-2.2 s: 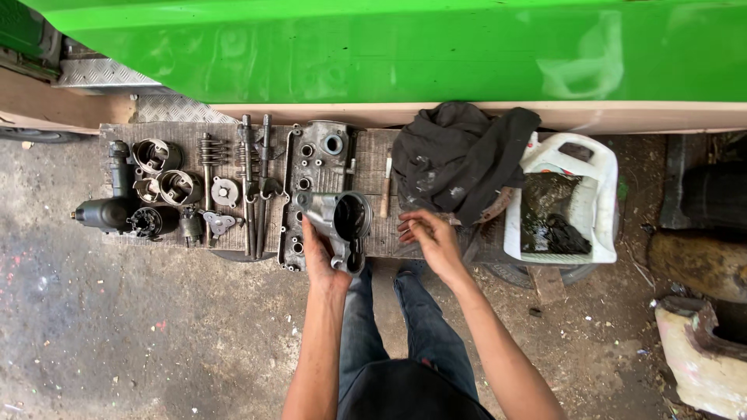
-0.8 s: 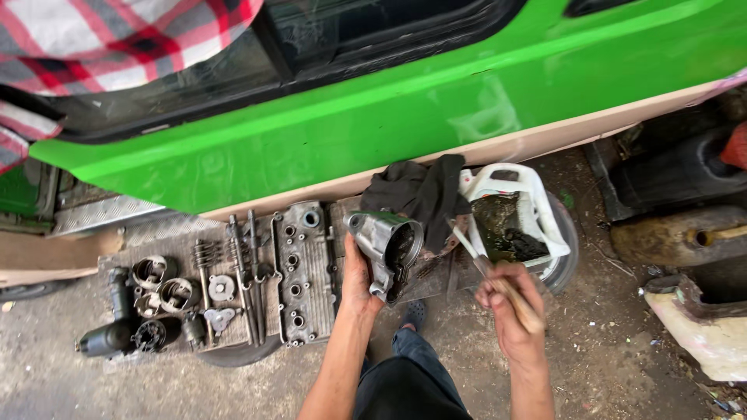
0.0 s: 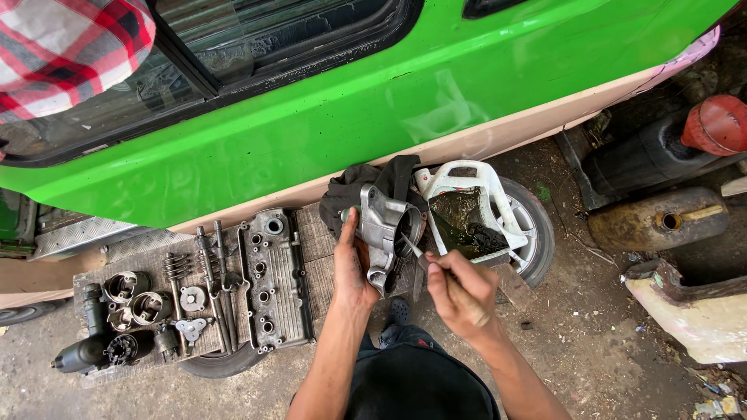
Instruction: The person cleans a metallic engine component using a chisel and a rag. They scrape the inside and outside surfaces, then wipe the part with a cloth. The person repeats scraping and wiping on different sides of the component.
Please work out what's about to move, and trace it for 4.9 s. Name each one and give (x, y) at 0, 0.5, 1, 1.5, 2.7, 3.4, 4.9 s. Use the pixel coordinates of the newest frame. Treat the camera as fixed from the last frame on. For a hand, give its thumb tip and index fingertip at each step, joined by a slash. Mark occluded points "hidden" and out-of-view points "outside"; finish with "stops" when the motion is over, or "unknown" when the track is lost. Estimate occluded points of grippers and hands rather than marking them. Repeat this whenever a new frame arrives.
silver metal engine housing: (388, 233) (377, 225) (377, 232) (375, 225) (392, 217) (383, 224) (374, 221)
wooden-handled chisel: (441, 276) (434, 260) (442, 252) (423, 270) (415, 264) (416, 261) (421, 260)
left hand: (353, 212)/(376, 207) (347, 200)/(366, 200) (351, 203)/(366, 203) (349, 198)/(350, 196) (370, 196)/(382, 195) (360, 206)/(359, 205) (358, 188)/(354, 182)
right hand: (437, 260)/(435, 268) (423, 241)/(425, 253) (474, 256)/(451, 270) (423, 264)/(418, 282) (394, 265)/(415, 272) (402, 260)/(412, 272) (422, 262)/(419, 276)

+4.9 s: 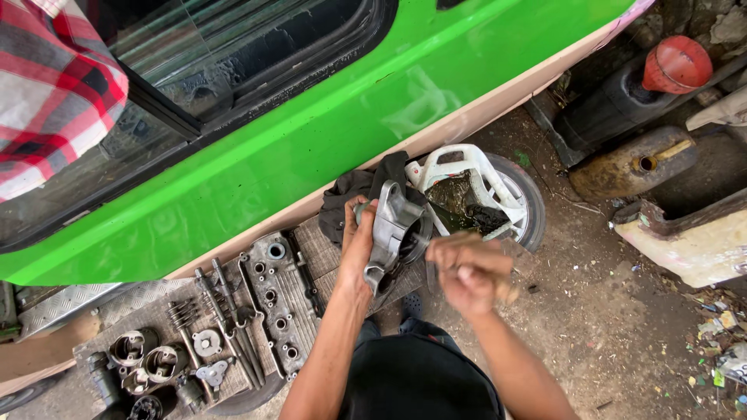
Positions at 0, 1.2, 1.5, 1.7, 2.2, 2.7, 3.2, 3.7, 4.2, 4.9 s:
silver metal engine housing: (396, 231) (399, 230) (402, 217) (400, 217) (400, 225) (395, 224) (405, 228) (402, 226) (407, 230) (403, 234)
wooden-handled chisel: (463, 265) (478, 244) (468, 255) (469, 253) (462, 261) (462, 276) (474, 265) (463, 281) (485, 269) (475, 291)
right hand: (467, 268)/(460, 280) (502, 236)/(493, 252) (465, 264)/(465, 271) (476, 255)/(473, 266) (449, 268)/(454, 274) (458, 276)/(458, 288) (462, 283)/(460, 289) (457, 286)/(463, 292) (478, 292)/(480, 299) (470, 304)/(472, 308)

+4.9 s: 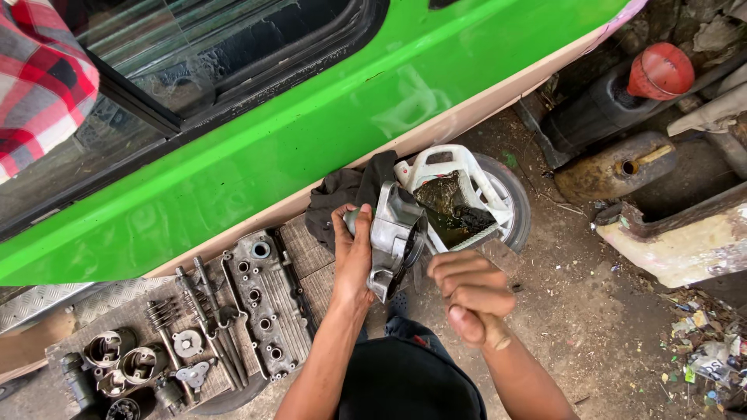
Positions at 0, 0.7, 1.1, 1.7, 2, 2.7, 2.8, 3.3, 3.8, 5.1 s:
silver metal engine housing: (393, 236) (404, 238) (391, 233) (382, 231) (377, 239) (375, 237) (375, 234) (380, 238) (382, 234) (387, 231)
wooden-handled chisel: (466, 295) (464, 296) (464, 282) (445, 275) (442, 279) (437, 279) (434, 280) (425, 295) (445, 286) (437, 303)
left hand: (362, 207)/(358, 208) (371, 214)/(370, 211) (361, 219)/(370, 208) (342, 221)/(362, 213) (340, 219)/(359, 213) (337, 211)/(351, 210) (337, 207)/(352, 206) (343, 209)/(360, 210) stops
right hand: (459, 309)/(462, 312) (449, 308)/(455, 311) (471, 297)/(472, 304) (453, 277)/(454, 288) (445, 281)/(450, 292) (441, 284)/(434, 293) (424, 295)/(426, 296) (406, 310)/(426, 310) (446, 296)/(445, 304) (421, 320)/(436, 321)

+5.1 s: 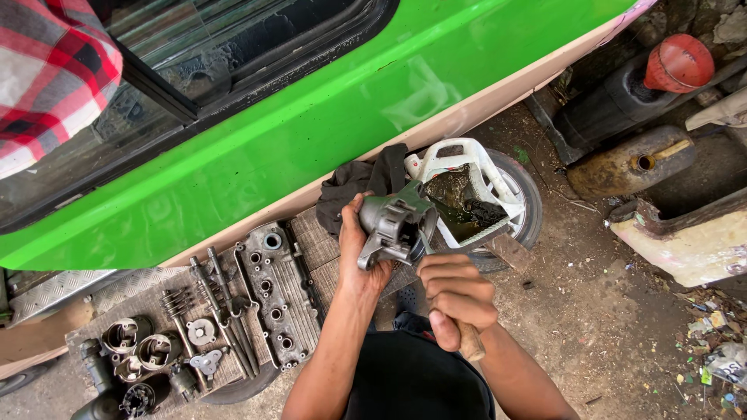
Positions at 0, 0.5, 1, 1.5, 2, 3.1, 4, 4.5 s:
wooden-handled chisel: (447, 294) (461, 293) (461, 305) (444, 305) (440, 300) (442, 302) (462, 290) (456, 291)
left hand: (356, 199)/(372, 197) (359, 201)/(375, 199) (358, 206)/(376, 203) (352, 202)/(370, 199) (347, 206)/(364, 202) (347, 204)/(364, 200) (341, 198)/(353, 192) (347, 200)/(360, 195)
right hand: (431, 310)/(446, 312) (453, 310)/(454, 312) (459, 324)/(457, 323) (426, 319)/(439, 320) (424, 316)/(434, 318) (432, 316)/(439, 315) (458, 306)/(454, 311) (447, 296)/(445, 303)

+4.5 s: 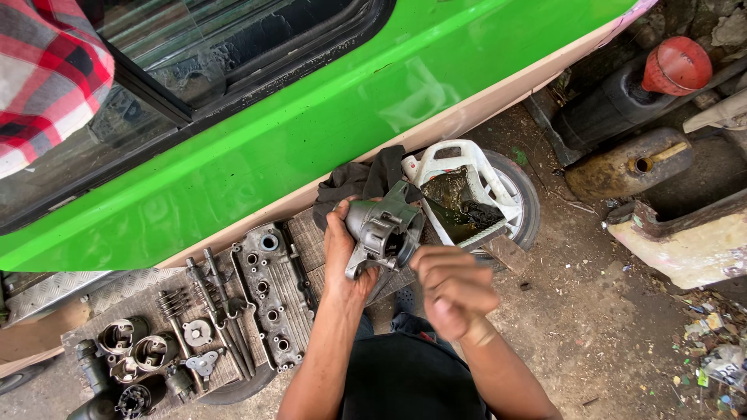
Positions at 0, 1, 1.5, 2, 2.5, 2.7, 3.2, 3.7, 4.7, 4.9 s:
wooden-handled chisel: (451, 294) (456, 294) (457, 303) (464, 289) (450, 294) (448, 290) (445, 286) (438, 283) (441, 282) (432, 294)
left hand: (342, 203)/(355, 198) (339, 205)/(351, 200) (338, 207)/(350, 200) (338, 208)/(350, 202) (334, 207)/(349, 203) (331, 220)/(350, 209) (338, 207)/(374, 197) (338, 202)/(363, 206) (346, 205)/(367, 209) (340, 211)/(365, 211)
right hand: (441, 299)/(440, 306) (469, 292)/(460, 302) (457, 312)/(450, 316) (468, 307)/(457, 312) (446, 310)/(447, 311) (448, 305)/(445, 307) (457, 289)/(451, 303) (436, 289)/(435, 299) (425, 297)/(425, 303) (436, 284)/(435, 296)

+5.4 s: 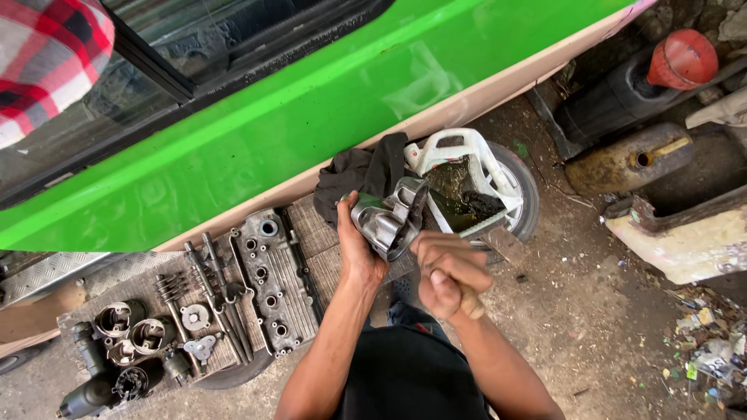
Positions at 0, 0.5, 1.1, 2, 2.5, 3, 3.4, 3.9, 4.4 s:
silver metal engine housing: (390, 217) (386, 215) (383, 212) (385, 214) (382, 214) (380, 213) (381, 213) (371, 203) (375, 198)
wooden-handled chisel: (445, 272) (428, 293) (436, 285) (449, 277) (445, 281) (445, 283) (446, 281) (425, 286) (433, 283)
left hand: (346, 196)/(362, 190) (342, 191)/(368, 196) (335, 190)/(364, 194) (341, 188)/(366, 190) (346, 189)/(367, 185) (338, 188)/(357, 183) (338, 188)/(358, 185) (328, 187)/(358, 187) (327, 179)/(352, 178)
right hand: (432, 283)/(431, 290) (423, 285)/(433, 295) (436, 283)/(434, 292) (447, 283)/(440, 291) (451, 280)/(443, 290) (440, 296)/(437, 302) (443, 291)/(439, 299) (411, 308)/(421, 310) (420, 303)/(428, 304)

